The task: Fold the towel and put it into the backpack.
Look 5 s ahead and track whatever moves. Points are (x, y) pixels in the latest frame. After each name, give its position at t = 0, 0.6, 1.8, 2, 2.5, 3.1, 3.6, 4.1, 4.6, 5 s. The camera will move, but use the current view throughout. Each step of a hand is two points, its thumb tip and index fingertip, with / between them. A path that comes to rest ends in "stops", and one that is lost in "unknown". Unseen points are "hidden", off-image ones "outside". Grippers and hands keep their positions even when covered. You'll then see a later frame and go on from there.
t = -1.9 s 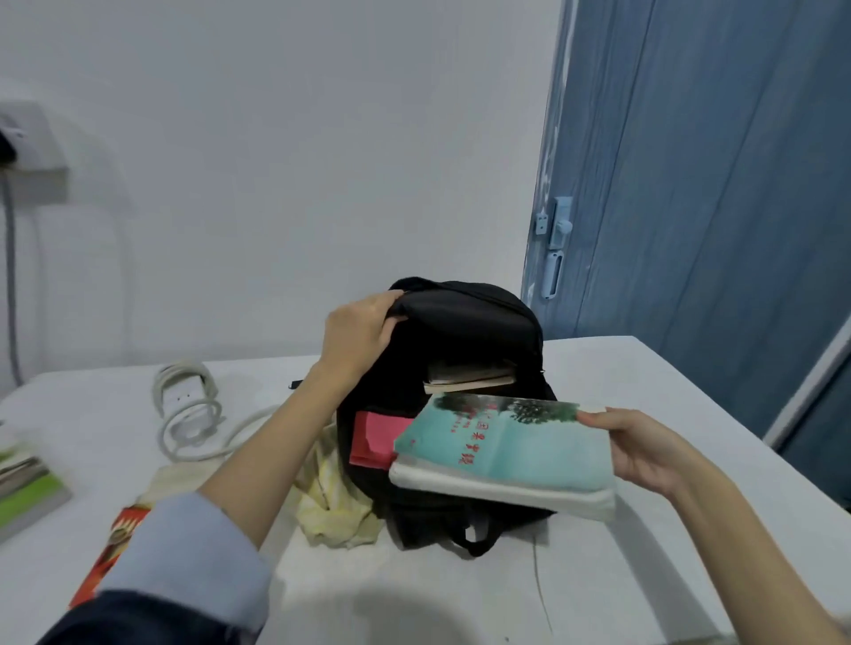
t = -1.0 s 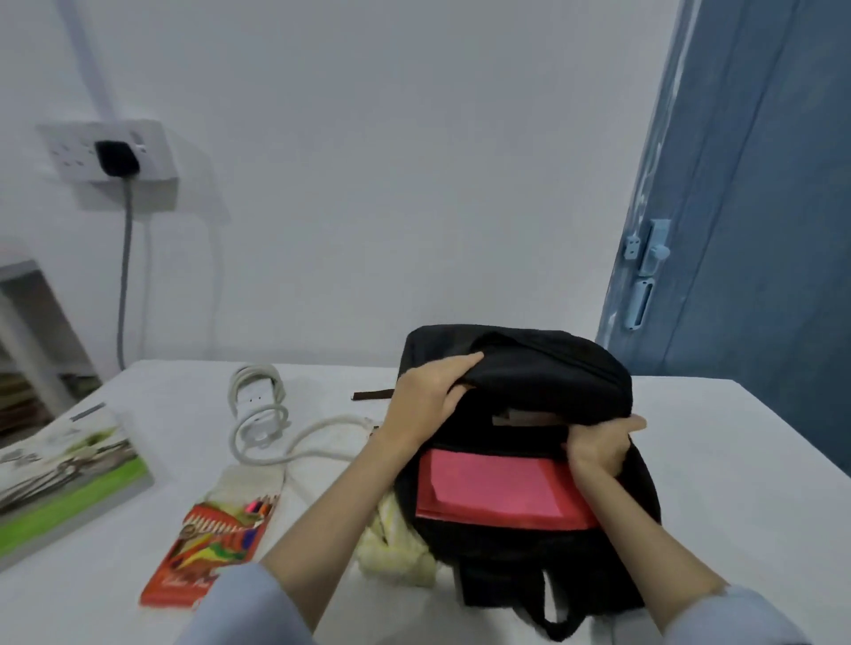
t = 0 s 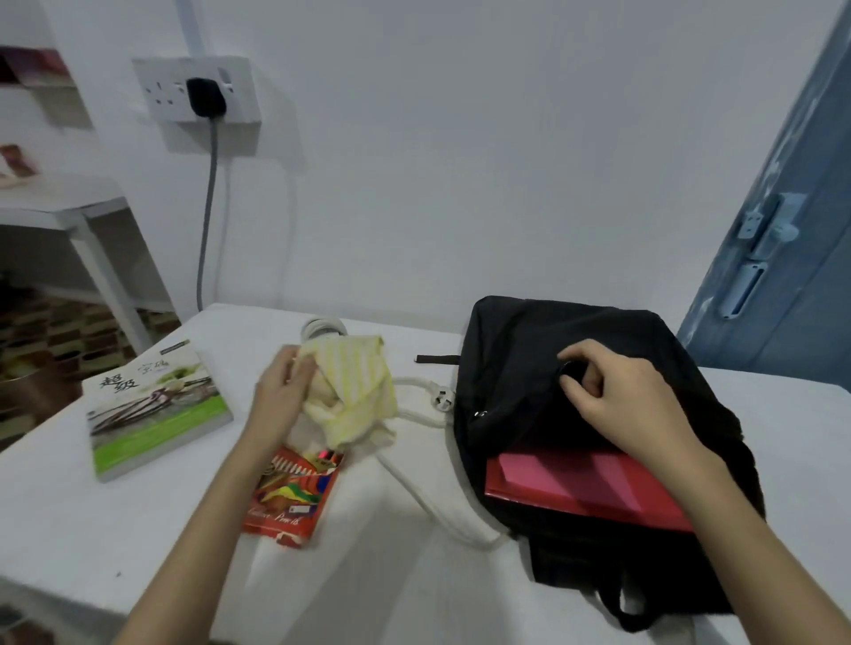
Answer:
black backpack: (598, 432) (595, 435) (595, 435) (595, 435) (595, 435) (595, 435) (595, 435) (576, 432) (580, 429) (602, 416)
yellow striped towel: (348, 388) (249, 411) stops
red colored pencil box: (293, 492) (275, 489) (319, 449) (311, 449) (316, 443) (353, 401) (485, 383) (713, 410) (715, 427) (597, 411)
left hand: (316, 353)/(319, 363) (288, 421)/(285, 412) (349, 417)/(357, 401) (343, 413)/(344, 410) (358, 415)/(353, 386) (387, 443)/(375, 359) (501, 327)/(519, 302) (532, 409)/(525, 394) (533, 410)/(537, 369) (554, 292)/(552, 279)
right hand: (563, 376)/(556, 357) (340, 457)/(348, 436) (381, 409)/(378, 407) (381, 396)/(374, 406) (370, 437)/(376, 421) (385, 395)/(396, 388) (518, 367)/(512, 374) (760, 413)/(746, 411) (742, 418)/(738, 409) (616, 414)/(625, 390)

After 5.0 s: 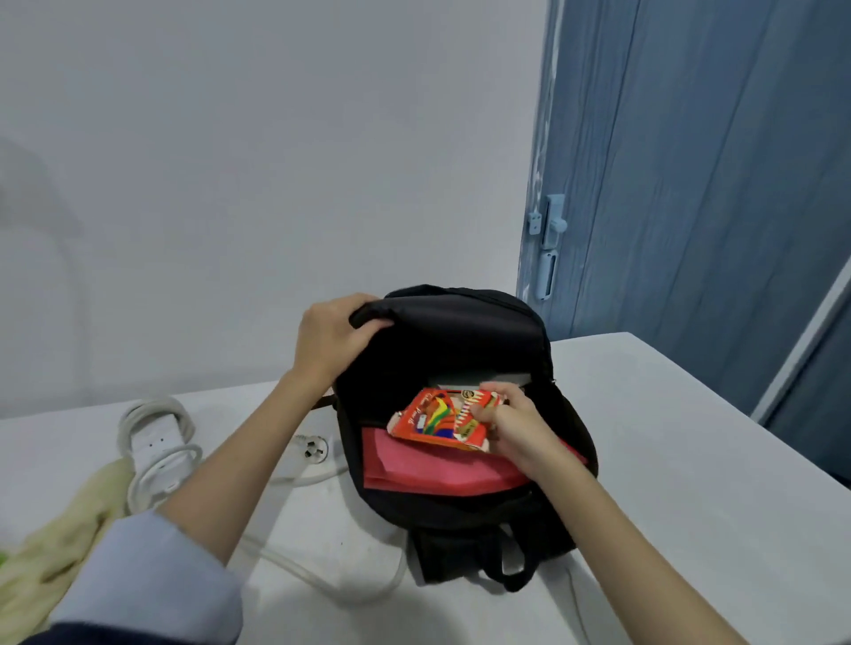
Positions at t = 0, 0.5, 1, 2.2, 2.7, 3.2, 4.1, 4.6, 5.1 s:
black backpack: (459, 419) (458, 423) (444, 435) (162, 463) stops
yellow striped towel: (56, 545) (56, 545) (56, 545) outside (132, 469) (167, 455) (135, 392) (242, 417) (279, 442)
red colored pencil box: (445, 419) (393, 398) hidden hidden hidden hidden hidden hidden hidden
left hand: (388, 315)/(384, 303) (384, 323)/(379, 306) (375, 437)/(373, 391) outside (18, 452)/(27, 441) outside outside (158, 435)/(161, 397) (177, 474)/(197, 458)
right hand: (469, 413)/(473, 387) (397, 400)/(417, 396) (461, 355)/(452, 355) outside outside/(19, 398) (155, 411)/(130, 399) (167, 334)/(185, 311) (169, 433)/(160, 409) (221, 379)/(259, 351)

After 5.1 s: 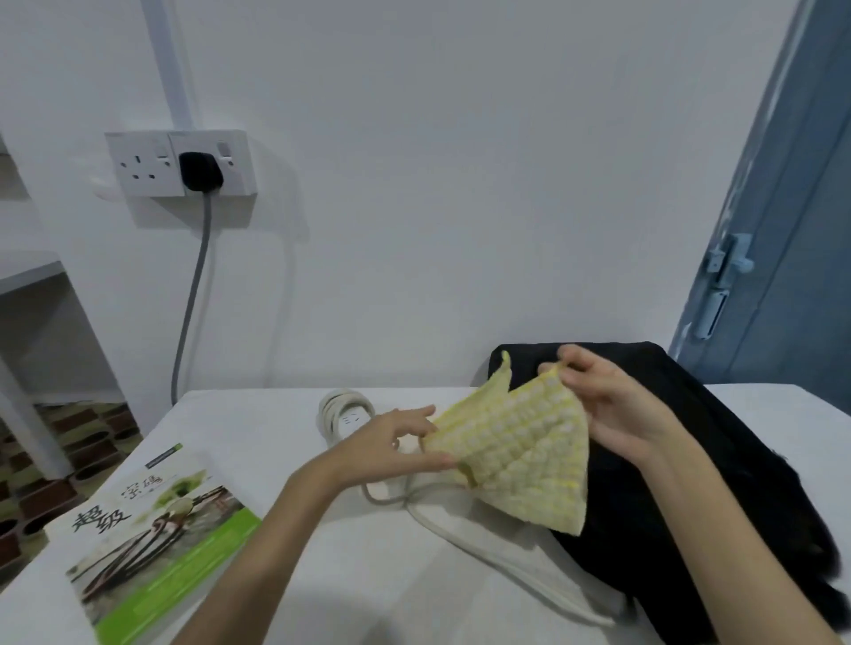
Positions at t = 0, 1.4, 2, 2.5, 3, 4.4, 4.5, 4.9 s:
yellow striped towel: (519, 450) (310, 549) (350, 522) (327, 446) (340, 476) (350, 640) outside (347, 628)
left hand: (459, 466)/(455, 453) (245, 405)/(222, 414) (336, 393)/(322, 383) (249, 360)/(236, 367) (207, 453)/(221, 446) (260, 609)/(241, 604) (258, 618)/(250, 581) (275, 623)/outside
right hand: (570, 387)/(563, 364) (362, 460)/(354, 450) (338, 391)/(347, 357) (406, 327)/(412, 322) (457, 392)/(440, 394) (419, 584)/(431, 590) (422, 594)/(432, 554) outside/(400, 610)

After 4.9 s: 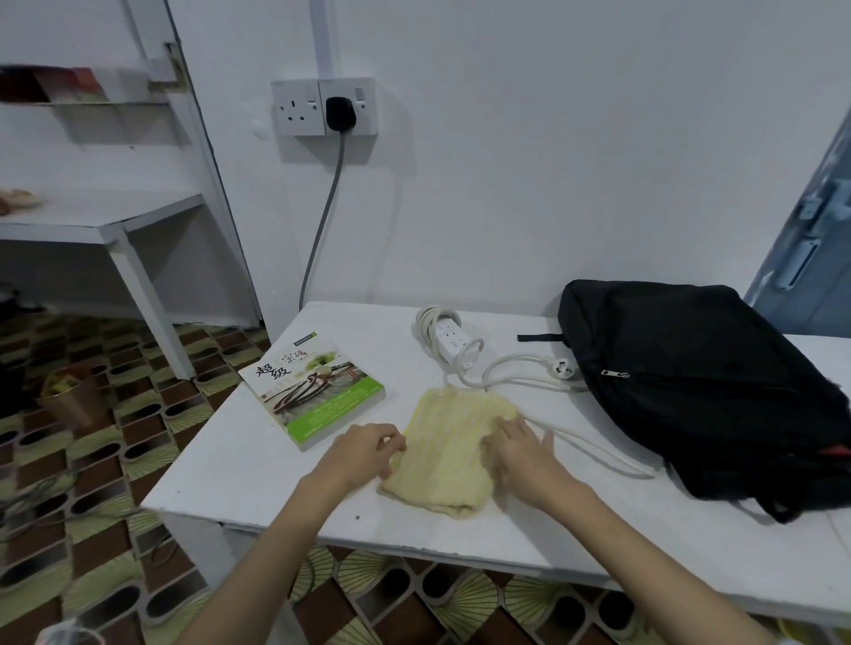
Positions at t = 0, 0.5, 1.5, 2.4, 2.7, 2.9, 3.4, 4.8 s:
black backpack: (701, 386) (701, 386) (701, 386) (701, 386) (701, 386) (690, 373) (710, 385) (751, 345)
yellow striped towel: (449, 450) (464, 449) (480, 464) (572, 398) (742, 385) (810, 375) (814, 360) (629, 338)
left hand: (402, 437)/(405, 454) (384, 504)/(446, 478) (458, 442)/(474, 426) (565, 403)/(562, 372) (638, 407)/(635, 386) (666, 429)/(675, 410) (665, 361)/(651, 342) (673, 258)/(651, 258)
right hand: (500, 467)/(485, 448) (493, 465)/(503, 474) (510, 431)/(529, 430) (570, 389)/(565, 384) (744, 373)/(746, 361) (808, 362)/(805, 352) (815, 351)/(790, 338) (635, 348)/(627, 342)

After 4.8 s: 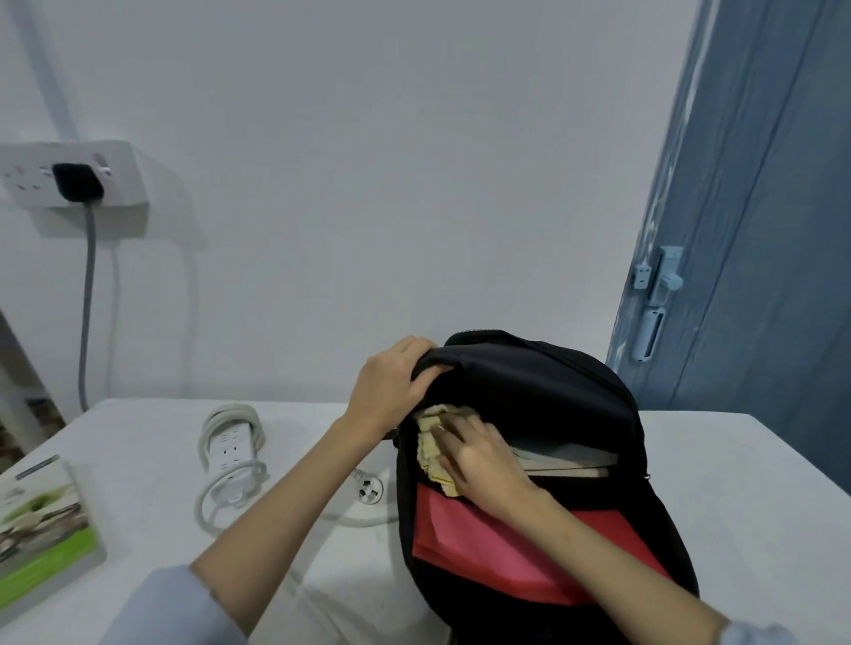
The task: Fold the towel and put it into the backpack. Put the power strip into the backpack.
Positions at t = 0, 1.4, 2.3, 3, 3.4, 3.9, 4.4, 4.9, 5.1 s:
black backpack: (532, 479) (424, 580) (424, 580) (424, 580) (424, 580) (495, 550) (524, 547) (540, 511) (545, 498)
yellow striped towel: (439, 447) hidden hidden hidden hidden hidden hidden (503, 471) (503, 471)
green and white book: (40, 532) (40, 530) (84, 550) (205, 600) (489, 505) (621, 488) (649, 477) (618, 532) (603, 475)
left hand: (446, 359)/(438, 353) outside outside (77, 530)/(106, 501) (340, 451)/(363, 453) (447, 482)/(441, 475) (485, 499)/(477, 450) (506, 347)/(495, 328) (514, 342)/(509, 321)
right hand: (441, 463)/(441, 450) (295, 524)/(291, 498) (3, 588)/(45, 581) outside/(205, 592) (488, 571)/(509, 511) (664, 524)/(662, 491) (708, 515)/(693, 484) (695, 575)/(657, 533) (639, 480)/(625, 462)

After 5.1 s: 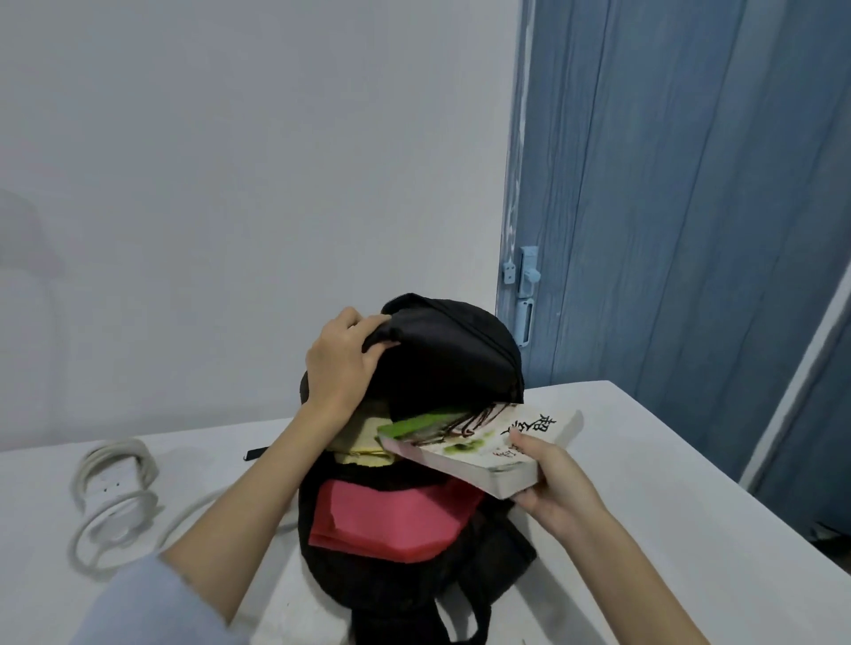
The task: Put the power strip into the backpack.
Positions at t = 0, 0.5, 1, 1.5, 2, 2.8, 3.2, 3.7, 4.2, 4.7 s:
black backpack: (410, 459) (422, 451) (425, 461) (415, 461) (419, 482) (444, 406) (498, 359) (500, 471) (516, 477) (516, 477)
green and white book: (479, 442) (449, 419) (442, 432) (442, 427) (439, 449) hidden hidden hidden hidden hidden
left hand: (391, 335)/(385, 318) (381, 331)/(382, 316) (384, 345)/(388, 327) (365, 354)/(372, 340) (376, 429)/(342, 362) (326, 374)/(339, 365) (391, 316)/(398, 312) (395, 468)/(391, 483) (280, 511)/(292, 510) (102, 461)/(38, 491)
right hand: (499, 437)/(492, 426) (430, 418)/(442, 403) (449, 418)/(442, 444) (450, 429)/(453, 414) (485, 458)/(469, 440) (541, 382)/(536, 385) (611, 363)/(601, 357) (593, 464)/(594, 462) (432, 479)/(420, 441) (193, 540)/(192, 519)

